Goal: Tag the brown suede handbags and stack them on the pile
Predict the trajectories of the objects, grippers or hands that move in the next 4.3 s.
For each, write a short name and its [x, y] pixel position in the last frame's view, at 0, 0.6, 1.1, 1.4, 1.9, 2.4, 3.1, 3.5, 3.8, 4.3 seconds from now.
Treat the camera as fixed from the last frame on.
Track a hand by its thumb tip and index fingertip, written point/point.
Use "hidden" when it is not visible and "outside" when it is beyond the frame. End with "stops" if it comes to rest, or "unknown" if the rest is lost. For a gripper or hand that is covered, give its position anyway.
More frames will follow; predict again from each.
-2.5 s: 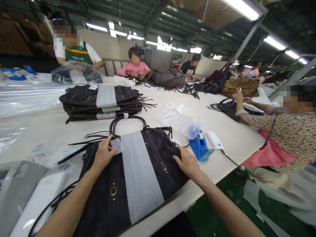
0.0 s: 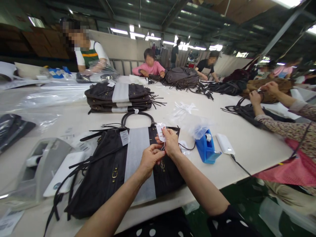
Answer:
white hang tag with string: [161, 132] [160, 137] [153, 146] [152, 149] [142, 158] [145, 160] [145, 154] [143, 144] [141, 141] [139, 136]
left hand: [166, 151]/[163, 148] [151, 153]/[150, 152] [142, 149]/[140, 153] [140, 149]/[139, 154] [130, 145]/[130, 148] [134, 149]/[132, 151] [123, 141]/[123, 141] [122, 132]/[123, 130] [122, 129]/[123, 128] [124, 128]/[125, 128]
right hand: [163, 127]/[163, 131] [161, 133]/[162, 136] [157, 140]/[158, 140] [134, 148]/[130, 151] [131, 149]/[133, 150] [134, 147]/[137, 148] [124, 140]/[127, 143] [131, 126]/[131, 129] [129, 124]/[129, 127] [126, 127]/[124, 128]

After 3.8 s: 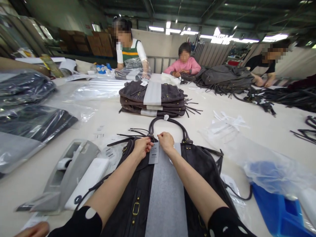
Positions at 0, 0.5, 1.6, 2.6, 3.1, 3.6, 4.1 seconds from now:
white hang tag with string: [172, 163] [169, 154] [169, 155] [167, 163] [163, 169] [158, 171] hidden
right hand: [159, 135]/[158, 137] [155, 139]/[153, 139] [156, 140]/[155, 139] [158, 137]/[158, 137] [153, 142]/[153, 142] stops

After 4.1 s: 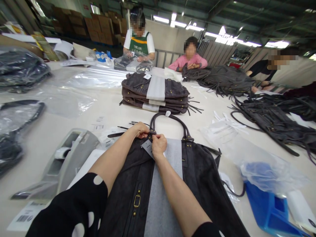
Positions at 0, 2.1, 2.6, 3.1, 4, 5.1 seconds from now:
right hand: [155, 135]/[154, 137] [149, 137]/[148, 132] unknown

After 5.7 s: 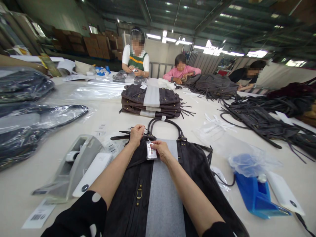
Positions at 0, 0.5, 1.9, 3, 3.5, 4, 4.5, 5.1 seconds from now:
white hang tag with string: [152, 151] [151, 152] [148, 146] [147, 146] [146, 144] [146, 144] [146, 139] [146, 137]
left hand: [145, 127]/[144, 128] [145, 128]/[145, 130] [142, 124]/[143, 130] [146, 141]/[144, 140] [144, 148]/[144, 146] [144, 152]/[143, 147] [143, 146]/[142, 144] [146, 148]/[146, 142]
right hand: [149, 145]/[151, 143] [150, 146]/[151, 144] [147, 136]/[144, 135] [148, 145]/[148, 144] [146, 147]/[148, 142] [144, 149]/[146, 147] [144, 144]/[146, 142] [142, 141]/[146, 140]

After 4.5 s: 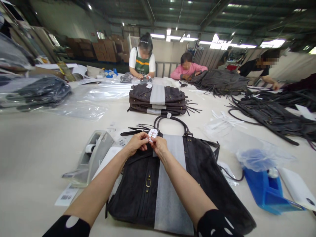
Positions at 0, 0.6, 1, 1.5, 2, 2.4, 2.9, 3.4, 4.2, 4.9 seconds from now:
white hang tag with string: [153, 134] [153, 132] [151, 132] [151, 132] [133, 134] [142, 149] [142, 149] [143, 150] [143, 149] [148, 145]
left hand: [151, 140]/[149, 138] [153, 141]/[153, 136] [149, 134]/[151, 133] [145, 129]/[148, 133] [137, 136]/[136, 137] [127, 179]/[123, 172] [126, 180]/[126, 187] [131, 180]/[135, 182] [131, 176]/[133, 178] [133, 174]/[130, 165]
right hand: [151, 138]/[153, 137] [150, 136]/[153, 135] [150, 138]/[151, 133] [147, 143]/[145, 137] [158, 146]/[157, 134] [201, 152]/[200, 145] [224, 188]/[221, 185] [224, 187]/[223, 185] [225, 188]/[216, 189] [229, 190]/[224, 179]

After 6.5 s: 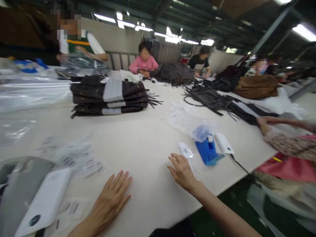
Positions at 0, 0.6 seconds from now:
left hand: [127, 196]/[132, 180] [120, 178]/[120, 164]
right hand: [173, 167]/[169, 159] [189, 171]/[195, 159]

